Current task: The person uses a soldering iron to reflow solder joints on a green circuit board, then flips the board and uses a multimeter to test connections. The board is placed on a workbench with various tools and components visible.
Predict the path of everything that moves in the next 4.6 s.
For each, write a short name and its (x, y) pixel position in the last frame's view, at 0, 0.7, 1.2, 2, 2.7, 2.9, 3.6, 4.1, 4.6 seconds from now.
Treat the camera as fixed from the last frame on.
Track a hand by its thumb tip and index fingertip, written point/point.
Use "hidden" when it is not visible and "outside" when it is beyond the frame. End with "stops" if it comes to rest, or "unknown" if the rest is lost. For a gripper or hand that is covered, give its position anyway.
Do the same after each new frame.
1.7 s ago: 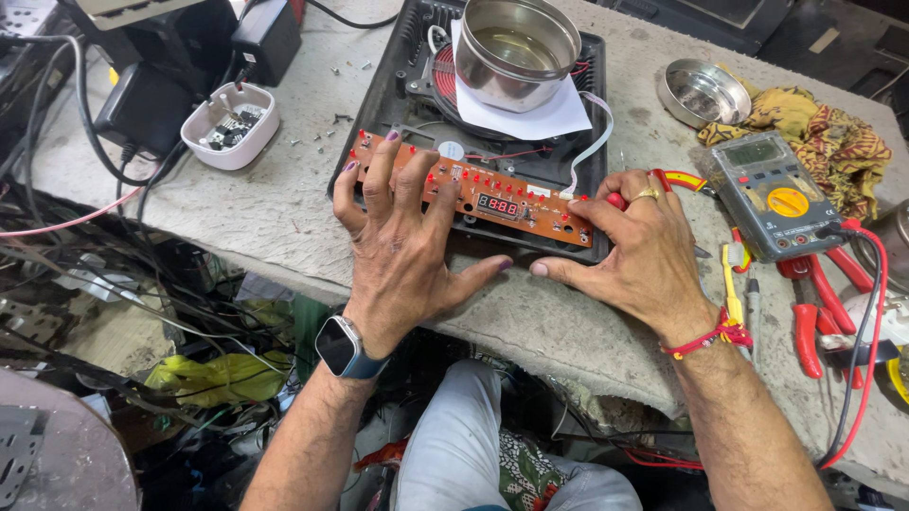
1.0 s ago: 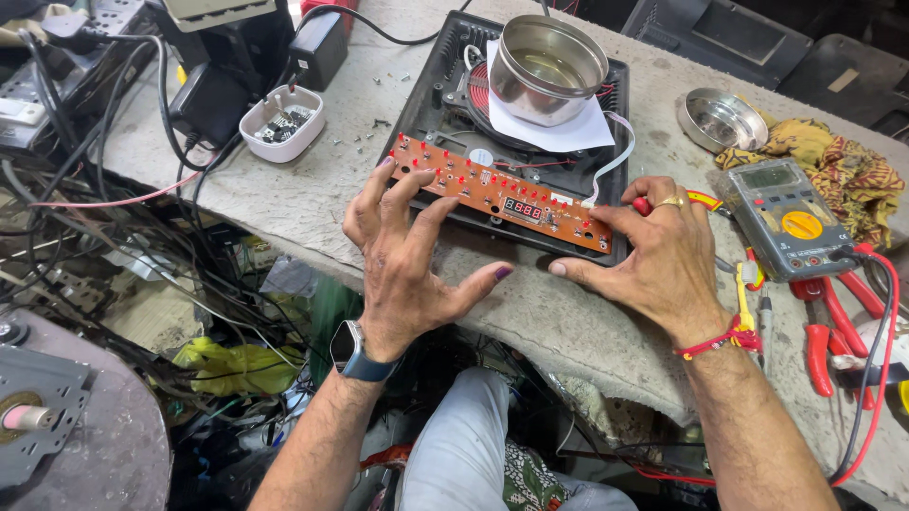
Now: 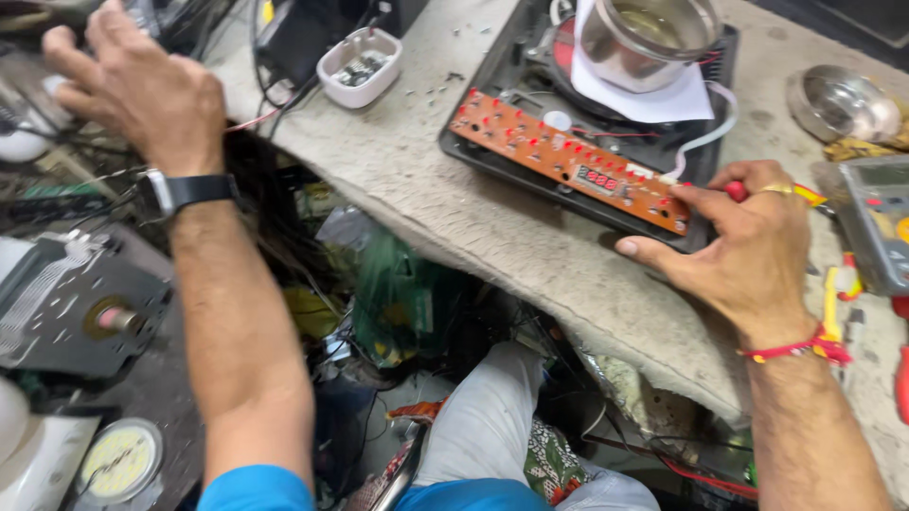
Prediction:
orange circuit board with display: (568, 162) (576, 158) (575, 154) (579, 156) (596, 169) (598, 165) (589, 165) (630, 180) (630, 180)
white ribbon cable: (717, 132) (717, 132) (717, 132) (717, 132) (717, 132) (732, 156) (745, 158) (829, 181) (832, 182)
left hand: (159, 79)/(107, 11) (166, 67)/(107, 1) (170, 70)/(109, 4) (271, 41)/(261, 35) (598, 190)/(595, 146) (602, 191)/(597, 145) (599, 191)/(595, 145) (579, 138)/(571, 96) (225, 61)/outside
right hand: (625, 253)/(679, 191) (627, 258)/(687, 196) (628, 256)/(690, 190) (744, 226)/(810, 189) (810, 116)/(827, 96) (754, 101)/(761, 83) (776, 90)/(766, 84) (878, 112)/(883, 116) unknown

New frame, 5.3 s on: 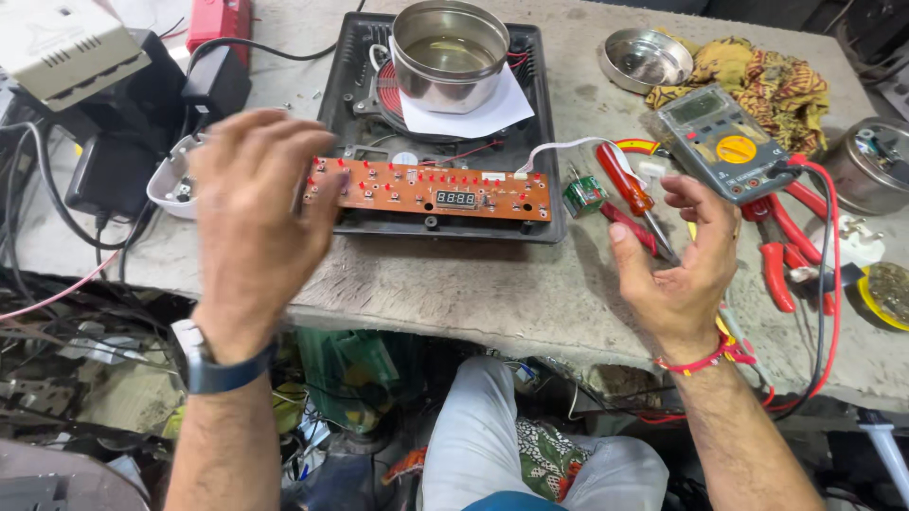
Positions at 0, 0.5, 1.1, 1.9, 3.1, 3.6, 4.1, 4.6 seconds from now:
orange circuit board with display: (426, 190) (435, 189) (461, 176) (572, 286) (498, 267) stops
small green battery: (582, 193) (582, 193) (684, 181) (684, 193) stops
left hand: (332, 180)/(315, 153) (472, 222)/(473, 183) (498, 210)/(506, 135) (611, 304)/(661, 254) (542, 294)/(549, 240) (513, 329)/(492, 291) (477, 323)/(489, 304) (478, 299)/(487, 303)
right hand: (617, 229)/(683, 188) (589, 216)/(636, 161) (675, 197)/(703, 186) (837, 299)/(793, 288) (723, 300)/(723, 305) (713, 397)/(740, 392) (574, 442)/(576, 445) (566, 413)/(576, 418)

